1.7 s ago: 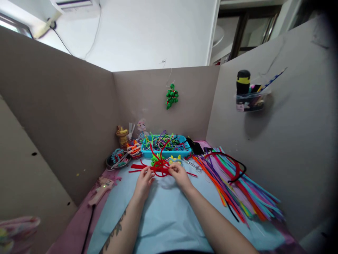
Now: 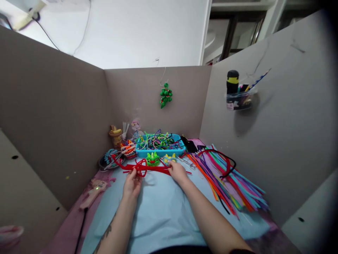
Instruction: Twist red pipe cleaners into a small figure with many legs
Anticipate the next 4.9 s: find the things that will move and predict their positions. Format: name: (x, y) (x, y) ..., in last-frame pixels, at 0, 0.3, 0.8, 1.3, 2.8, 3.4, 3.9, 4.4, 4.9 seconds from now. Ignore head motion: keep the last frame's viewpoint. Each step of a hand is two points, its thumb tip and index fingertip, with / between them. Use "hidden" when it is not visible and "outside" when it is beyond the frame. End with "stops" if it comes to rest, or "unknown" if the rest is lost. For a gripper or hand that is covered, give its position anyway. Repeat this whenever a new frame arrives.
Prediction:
red pipe cleaner figure: (140, 168) (140, 168) (138, 165) (140, 166) (152, 168) stops
single red pipe cleaner: hidden (166, 169) (161, 171) (157, 175) hidden hidden hidden hidden hidden
left hand: (136, 169)/(135, 169) (136, 170)/(134, 169) (139, 170)/(131, 165) (145, 171)/(134, 163) (150, 172)/(149, 167) (154, 174)/(152, 169) (151, 172)/(151, 170) (152, 173)/(151, 170) (154, 174)/(151, 172)
right hand: (169, 168)/(168, 168) (170, 167)/(168, 165) (169, 166)/(167, 166) (168, 170)/(164, 170) (158, 174)/(155, 175) stops

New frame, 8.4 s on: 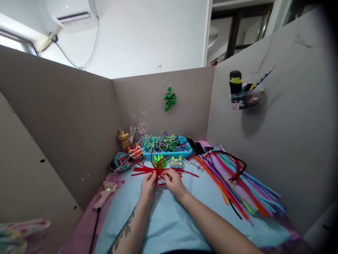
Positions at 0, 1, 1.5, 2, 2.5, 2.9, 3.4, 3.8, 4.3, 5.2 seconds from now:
red pipe cleaner figure: (160, 173) (161, 173) (166, 179) (170, 183) (168, 181) (160, 171) (161, 170) (160, 169) (165, 172) (161, 173)
left hand: (157, 172)/(157, 173) (159, 175)/(155, 175) (164, 179)/(160, 178) (168, 182)/(165, 182) (165, 179)/(162, 178) (158, 175)/(156, 168) (160, 176)/(155, 164) (158, 174)/(152, 165) (160, 175)/(159, 171) (160, 176)/(160, 174)
right hand: (165, 175)/(161, 175) (164, 177)/(163, 176) (169, 171)/(166, 168) (172, 171)/(166, 168) (175, 168)/(170, 162) (165, 177)/(164, 176) (165, 176)/(162, 176) (168, 169)/(168, 170) (171, 166)/(171, 167) (165, 173)/(165, 173)

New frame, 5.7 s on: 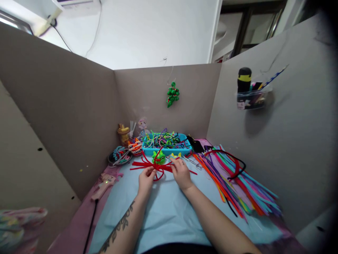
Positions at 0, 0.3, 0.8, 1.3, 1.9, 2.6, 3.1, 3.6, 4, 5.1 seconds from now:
right hand: (173, 165)/(171, 161) (171, 165)/(168, 165) (169, 167)/(166, 167) (166, 167)/(167, 169) (161, 178)/(162, 172) (164, 175)/(160, 176) (165, 172)/(162, 171) (165, 170)/(162, 169) (164, 170)/(162, 169) (164, 171)/(163, 165)

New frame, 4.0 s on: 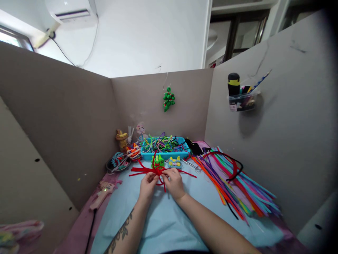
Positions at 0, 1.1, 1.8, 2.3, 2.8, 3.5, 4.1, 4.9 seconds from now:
left hand: (159, 177)/(156, 176) (155, 175)/(152, 174) (154, 176)/(154, 174) (149, 173)/(148, 170) (157, 176)/(154, 174) (159, 177)/(157, 175) (159, 177)/(155, 175) (160, 179)/(159, 178)

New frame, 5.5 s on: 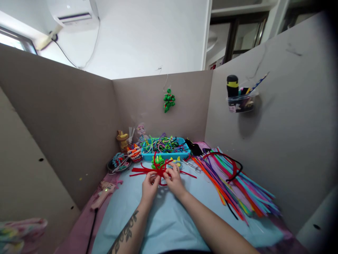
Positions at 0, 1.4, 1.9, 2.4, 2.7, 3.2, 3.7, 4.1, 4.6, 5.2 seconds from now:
right hand: (166, 173)/(165, 176) (161, 176)/(162, 177) (160, 176)/(161, 177) (160, 176)/(161, 178) (164, 172)/(165, 174) (164, 169)/(168, 175) (166, 169)/(168, 175) (172, 170)/(168, 169) (168, 172)/(167, 172) (165, 177)/(165, 174)

